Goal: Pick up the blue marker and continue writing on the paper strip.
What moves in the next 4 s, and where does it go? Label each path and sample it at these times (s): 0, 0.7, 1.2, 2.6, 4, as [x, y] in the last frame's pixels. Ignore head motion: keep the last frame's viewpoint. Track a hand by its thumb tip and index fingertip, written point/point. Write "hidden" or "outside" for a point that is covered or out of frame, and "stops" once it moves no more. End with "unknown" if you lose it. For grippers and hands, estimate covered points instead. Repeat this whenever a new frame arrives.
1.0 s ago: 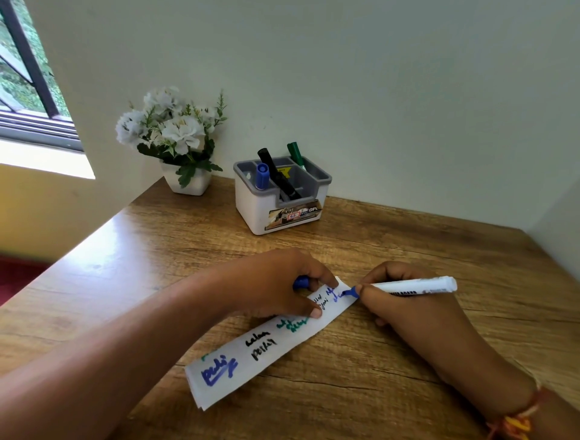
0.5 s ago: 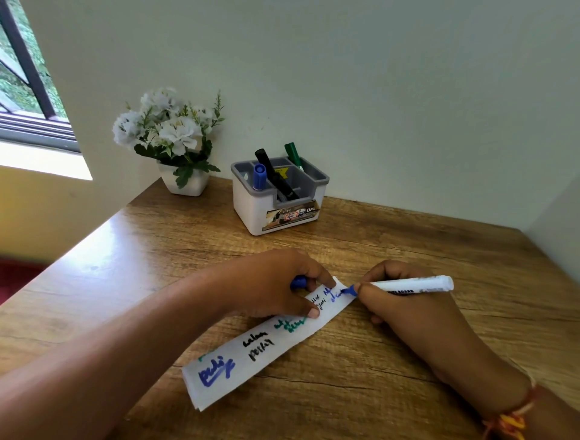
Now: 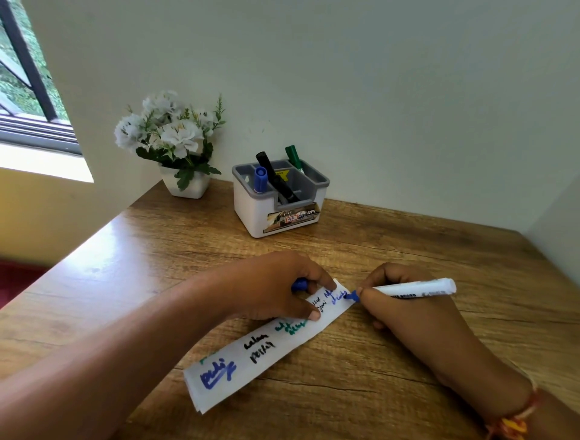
blue marker with white barrel: [403, 290] [425, 281] [410, 291] [401, 258] [321, 171]
blue marker cap: [300, 285] [302, 245] [312, 241] [339, 241] [327, 146]
left hand: [323, 311]/[345, 281] [323, 250]/[330, 242] [312, 225]/[325, 233] [331, 228]/[341, 231] [306, 232]/[291, 199]
right hand: [358, 292]/[357, 298] [377, 265]/[374, 252] [387, 279]/[364, 255] [384, 250]/[365, 243] [315, 168]/[325, 164]

